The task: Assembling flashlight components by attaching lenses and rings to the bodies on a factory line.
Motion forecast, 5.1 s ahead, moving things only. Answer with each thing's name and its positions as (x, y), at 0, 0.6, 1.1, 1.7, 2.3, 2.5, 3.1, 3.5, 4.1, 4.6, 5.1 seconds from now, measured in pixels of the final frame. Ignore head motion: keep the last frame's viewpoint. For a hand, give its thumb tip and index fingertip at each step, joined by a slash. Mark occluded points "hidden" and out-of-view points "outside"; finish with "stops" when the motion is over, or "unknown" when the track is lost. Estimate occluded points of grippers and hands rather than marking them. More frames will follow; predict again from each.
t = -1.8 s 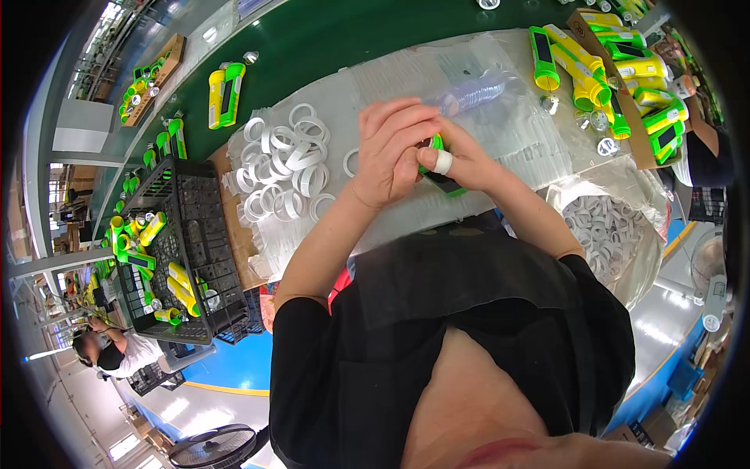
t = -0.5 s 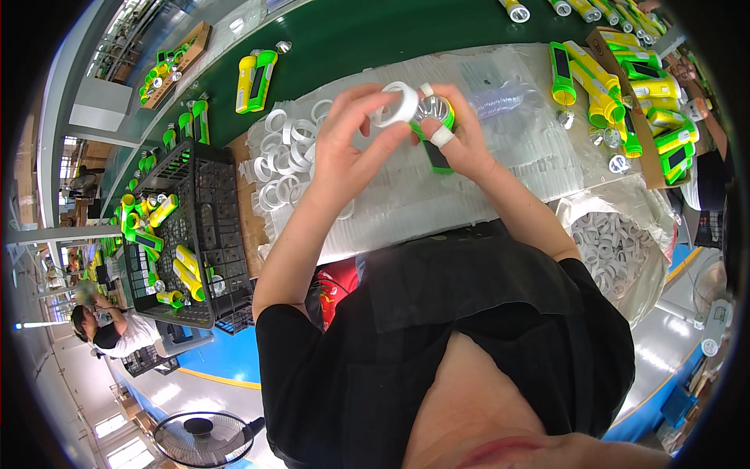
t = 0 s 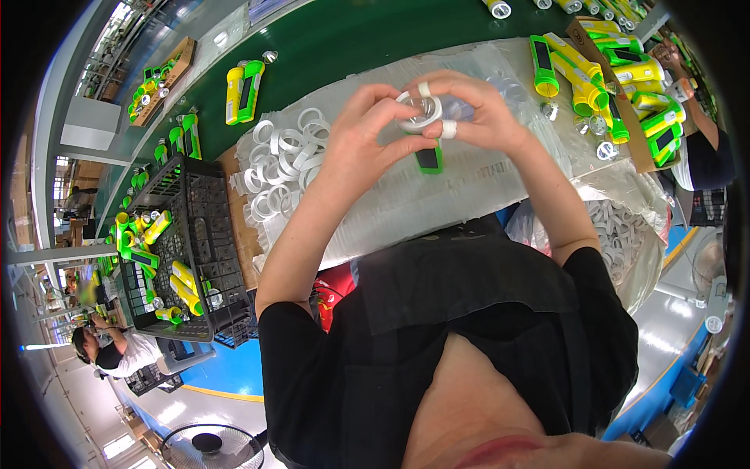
green and yellow flashlight: (428, 143) (433, 143) (440, 147) (412, 29) outside (510, 0) stops
green and yellow flashlight: (250, 90) (250, 90) (250, 90) (250, 90) (267, 72) (296, 53) (438, 176) (435, 196) (450, 176) (414, 187) (397, 134)
white plastic ring: (418, 110) (438, 102) (451, 108) outside (511, 3) (520, 2) stops
left hand: (426, 142)/(417, 110) (456, 130)/(437, 100) (460, 142)/(439, 77) (428, 76)/(422, 55) (278, 94)/(261, 71) (302, 75)/(286, 47) (408, 85)/(443, 95) (420, 159)/(436, 139) (418, 135)/(417, 104) (400, 161)/(418, 137) (327, 117)/(302, 104)
right hand: (431, 129)/(413, 85) (450, 106)/(460, 82) (446, 119)/(458, 86) (414, 25)/(433, 13) (475, 15)/(487, 3) (409, 31)/(417, 24) (428, 145)/(401, 142) (414, 146)/(401, 143) (438, 137)/(423, 133) (404, 162)/(391, 154) (391, 124)/(384, 101)

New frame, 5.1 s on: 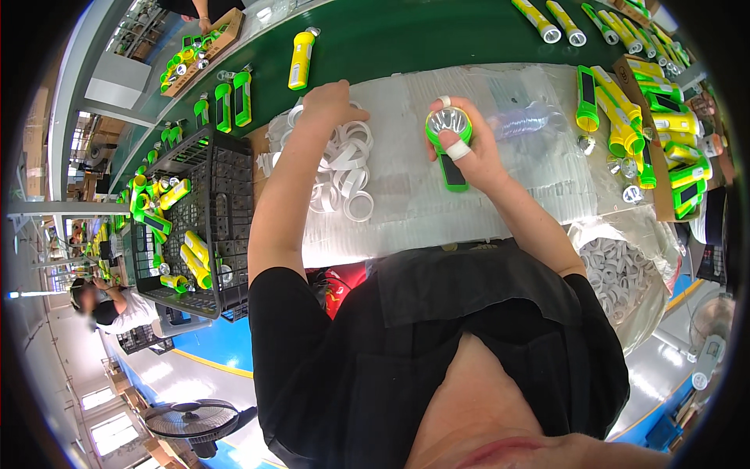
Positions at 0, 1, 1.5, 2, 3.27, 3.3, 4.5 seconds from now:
green and yellow flashlight: (451, 152) (468, 167) (471, 169) (470, 167) (529, 1) stops
yellow flashlight: (301, 60) (301, 60) (301, 60) (301, 60) (455, 93) (466, 104) (495, 207)
white plastic ring: hidden (464, 119) (479, 118) (486, 124) (537, 15) stops
left hand: (367, 110)/(343, 93) (467, 155)/(461, 119) (485, 148)/(474, 118) (487, 157)/(479, 102) (447, 110)/(424, 58) (457, 125)/(434, 71) (452, 138)/(448, 102)
right hand: (436, 133)/(433, 108) (479, 137)/(472, 99) (483, 141)/(494, 113) (479, 141)/(492, 104) (462, 48)/(449, 56) (474, 58)/(459, 62) (496, 154)/(475, 142)

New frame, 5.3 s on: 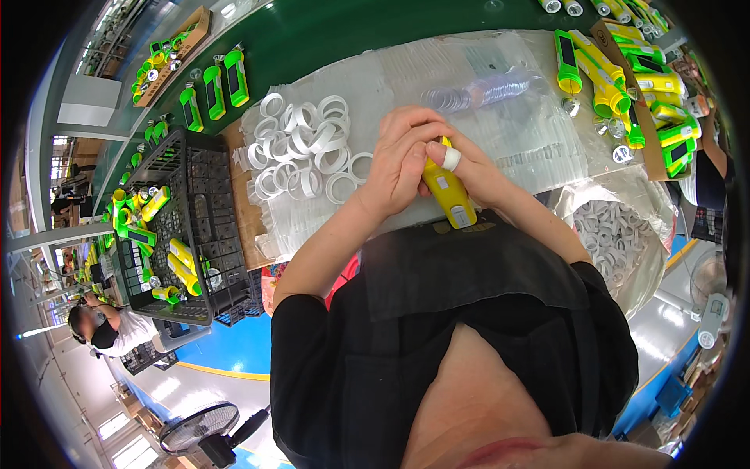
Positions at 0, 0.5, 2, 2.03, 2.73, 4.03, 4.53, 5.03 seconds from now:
yellow flashlight: (449, 191) (451, 124) (480, 141) (480, 141) (477, 148) outside outside outside
green and yellow flashlight: (237, 77) (237, 77) (237, 77) (237, 77) (237, 77) (269, 60) (449, 103) (457, 188)
white plastic ring: (362, 165) (372, 146) (487, 98) (487, 99) (492, 101) hidden outside outside
left hand: (429, 148)/(447, 120) (374, 174)/(383, 142) (487, 128)/(478, 98) (487, 128)/(478, 98) (490, 122)/(481, 93) (283, 57)/(260, 37) (429, 74)/(424, 56) (422, 120)/(446, 127)
right hand: (426, 144)/(412, 138) (435, 106)/(429, 79) (502, 106)/(496, 90) (501, 106)/(495, 89) (488, 111)/(493, 78) outside (453, 60)/(438, 57) (439, 156)/(420, 138)

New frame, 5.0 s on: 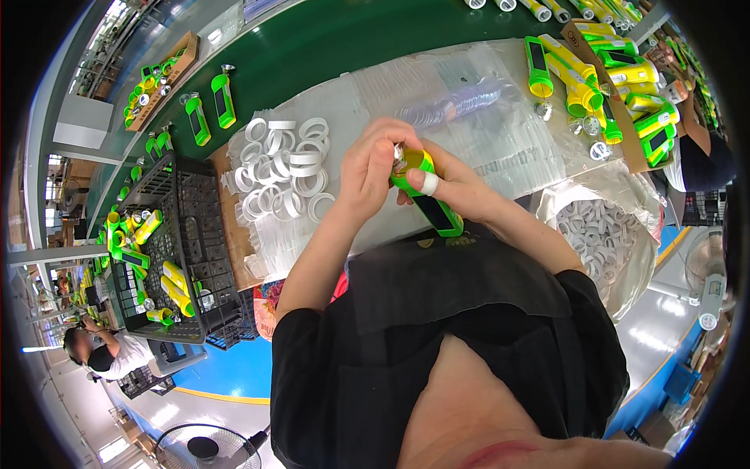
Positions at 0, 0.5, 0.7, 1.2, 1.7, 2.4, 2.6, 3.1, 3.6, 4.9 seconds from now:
green and yellow flashlight: (429, 199) (455, 185) (460, 185) (433, 197) (417, 143) (417, 145) (421, 144) (438, 146) (440, 151) outside
green and yellow flashlight: (223, 100) (223, 100) (223, 100) (223, 100) (223, 100) (223, 100) (223, 100) (223, 100) (223, 100) (280, 47)
white plastic ring: hidden hidden hidden hidden hidden (391, 100) (404, 104) (445, 106) (451, 110) hidden
left hand: (389, 136)/(414, 142) (415, 122)/(398, 89) (410, 126)/(398, 95) (406, 157)/(426, 132) (337, 110)/(320, 88) (404, 136)/(399, 107) (413, 140)/(408, 108) (458, 136)/(443, 104) (455, 130)/(447, 102) (300, 69)/(274, 48)
right hand: (408, 170)/(392, 155) (452, 125)/(430, 123) (454, 127)/(434, 125) (410, 155)/(393, 148) (402, 114)/(395, 95) (403, 115)/(389, 94) (414, 114)/(409, 75) (469, 118)/(457, 98) (442, 126)/(451, 93) outside

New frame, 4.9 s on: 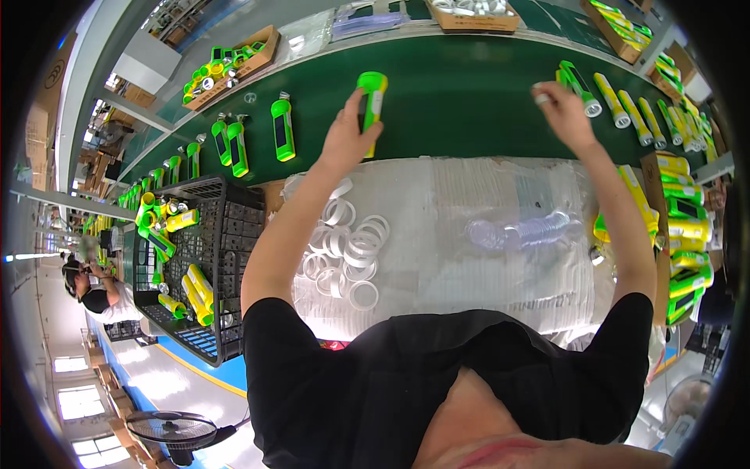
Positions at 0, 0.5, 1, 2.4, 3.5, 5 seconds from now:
green and yellow flashlight: (370, 110) (481, 315) (462, 336) (460, 288) (470, 265) (481, 294)
white plastic ring: hidden hidden hidden hidden (437, 195) (509, 242)
left hand: (382, 126)/(362, 90) (485, 234)/(492, 195) (466, 314)/(489, 294) (409, 203)/(408, 170) (442, 221)/(440, 193) (505, 268)/(507, 242)
right hand: (543, 94)/(539, 88) (481, 288)/(468, 249) (449, 303)/(443, 281) (470, 250)/(459, 221) (460, 236)/(463, 207) (523, 256)/(525, 234)

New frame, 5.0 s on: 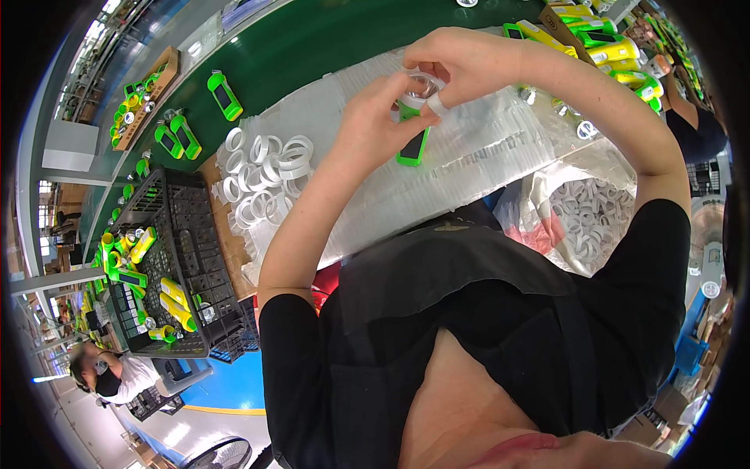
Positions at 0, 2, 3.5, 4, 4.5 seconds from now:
green and yellow flashlight: (412, 132) outside hidden hidden hidden
green and yellow flashlight: (224, 96) (224, 96) (428, 198) (467, 170) (464, 169)
white plastic ring: (420, 89) outside hidden hidden hidden
left hand: (431, 116)/(418, 89) (291, 55)/(259, 36) (417, 141)/(432, 126) (429, 117)/(416, 88) (400, 130)/(388, 97)
right hand: (440, 96)/(431, 75) outside (408, 151)/(387, 148) (467, 124)/(437, 122) (462, 123)/(432, 123)

